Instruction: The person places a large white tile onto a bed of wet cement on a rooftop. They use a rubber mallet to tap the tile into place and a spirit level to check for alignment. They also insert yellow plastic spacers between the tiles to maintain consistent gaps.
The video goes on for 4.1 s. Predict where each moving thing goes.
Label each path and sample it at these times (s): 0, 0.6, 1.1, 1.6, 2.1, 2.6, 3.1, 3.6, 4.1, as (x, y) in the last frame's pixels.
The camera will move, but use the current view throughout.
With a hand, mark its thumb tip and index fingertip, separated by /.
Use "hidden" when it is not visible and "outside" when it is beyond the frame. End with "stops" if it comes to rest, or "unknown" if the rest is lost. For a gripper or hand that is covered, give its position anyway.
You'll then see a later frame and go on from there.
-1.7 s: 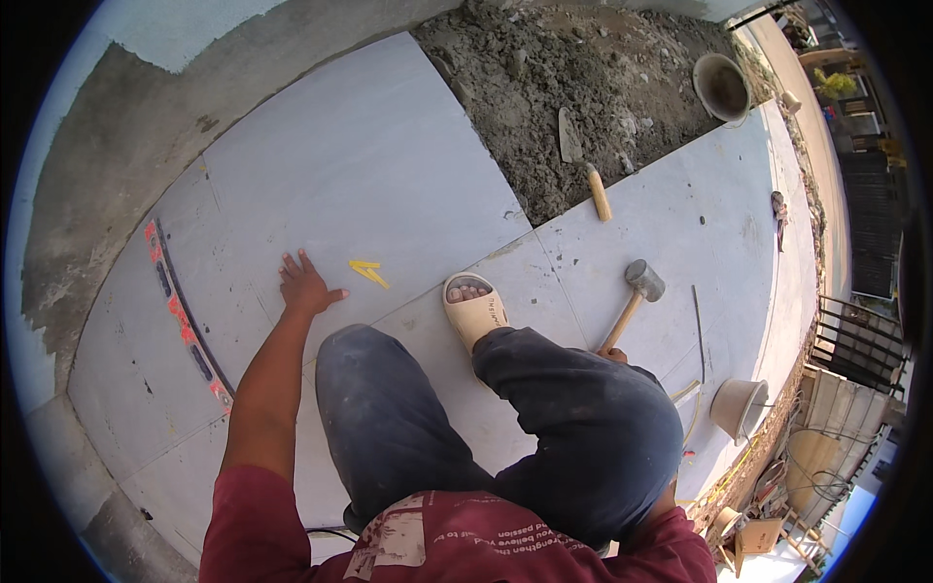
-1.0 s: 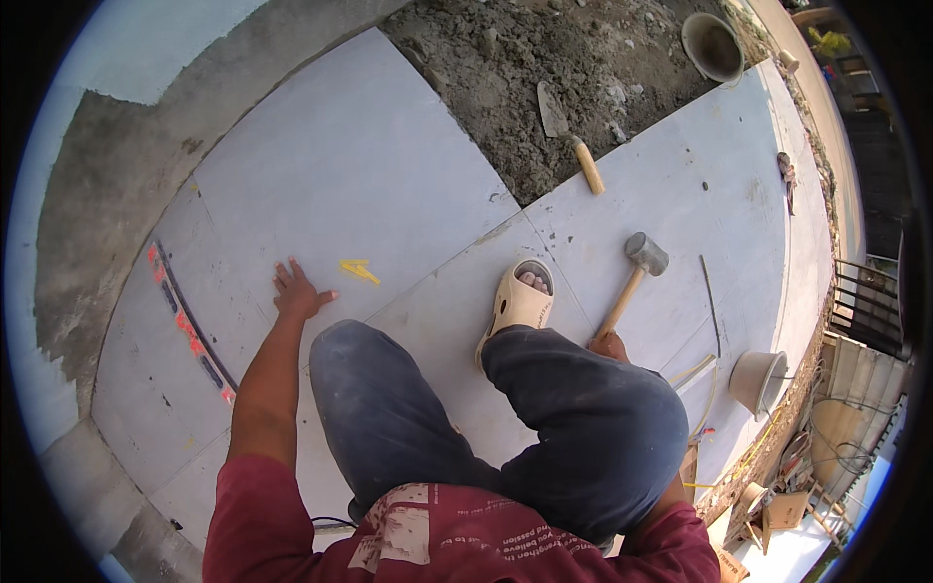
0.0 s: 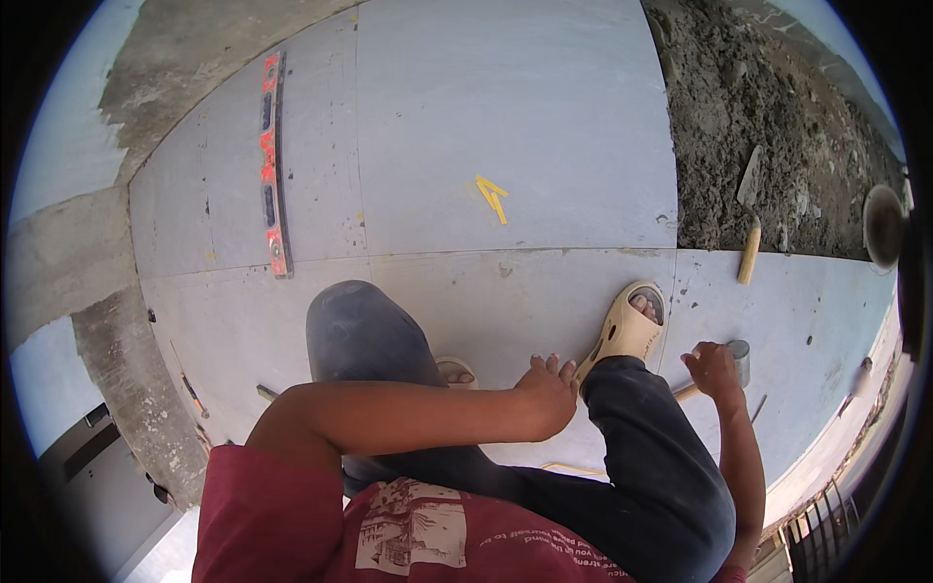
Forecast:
left hand: (552, 420)/(572, 378) (552, 366)/(557, 327) (563, 383)/(568, 345) (573, 383)/(584, 334) (611, 412)/(614, 358) (617, 419)/(634, 361) (622, 430)/(645, 374) (571, 429)/(599, 382) (531, 400)/(540, 347)
right hand: (689, 364)/(698, 353) (613, 51)/(634, 22) (574, 123)/(598, 95) (543, 147)/(556, 115) (394, 262)/(386, 239) (403, 273)/(388, 247) (405, 278)/(391, 255) (453, 311)/(442, 293) (710, 367)/(720, 383)

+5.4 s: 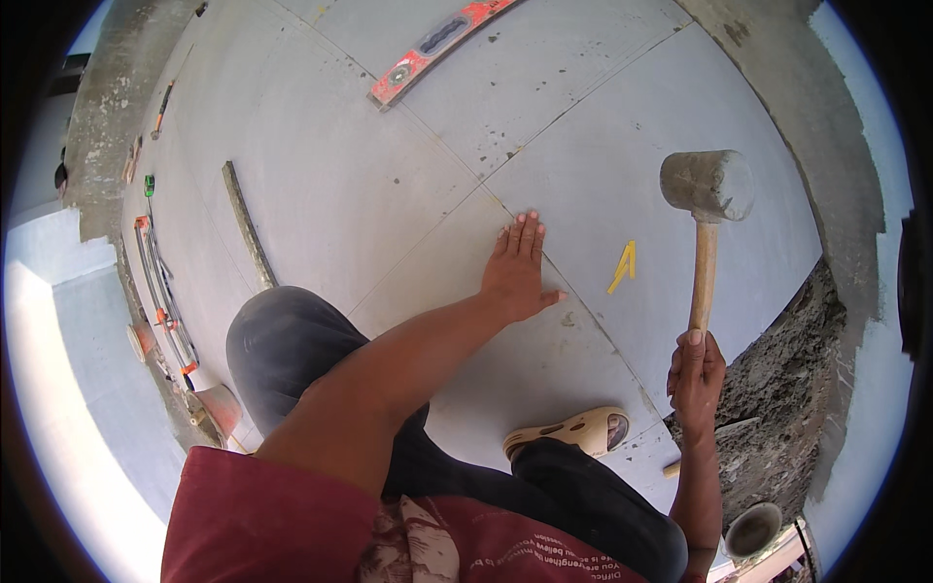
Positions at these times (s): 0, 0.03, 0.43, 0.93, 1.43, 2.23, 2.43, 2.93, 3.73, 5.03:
rubber mallet with wooden handle: (706, 248) (709, 237) (679, 201) (683, 175) (691, 236) (548, 66) (522, 23) (537, 2) (688, 158) (702, 224)
left hand: (560, 291)/(535, 226) (561, 291)/(535, 226) (562, 292)/(538, 226) (555, 288)/(535, 223) (478, 196)/(462, 162) (496, 205)/(479, 168) (493, 206)/(472, 169) (496, 203)/(475, 167) (474, 203)/(459, 162) (496, 178)/(456, 156)
right hand: (701, 332)/(683, 351) (702, 324)/(684, 343) (690, 271)/(688, 293) (688, 258)/(685, 283) (684, 315)/(678, 333) (574, 136)/(588, 164) (566, 105)/(579, 139) (570, 96)/(580, 127) (715, 240)/(708, 273) (676, 277)/(676, 299)

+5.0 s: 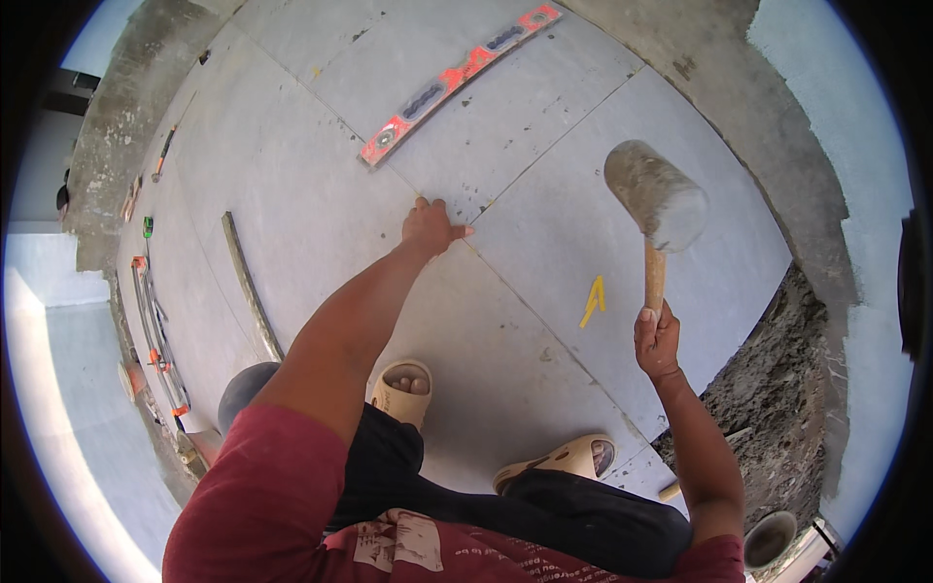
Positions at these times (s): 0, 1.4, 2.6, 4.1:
rubber mallet with wooden handle: (655, 251) (515, 51) (632, 249) (685, 269)
left hand: (468, 233)/(433, 216) (462, 236)/(428, 222) (463, 232)/(424, 231) (620, 94)/(623, 61)
right hand: (637, 302)/(641, 323) (537, 122)/(546, 149) (644, 305)/(650, 329) (685, 395)/(685, 398)

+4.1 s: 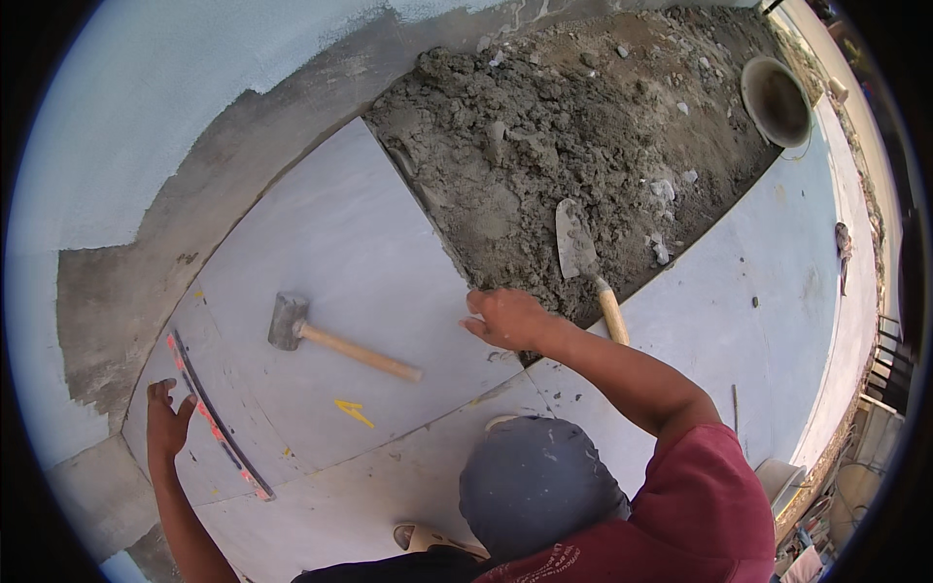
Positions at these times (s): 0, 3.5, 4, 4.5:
right hand: (471, 326)/(484, 313) (684, 309)/(694, 290) (696, 327)/(702, 317) (691, 334)/(702, 323)

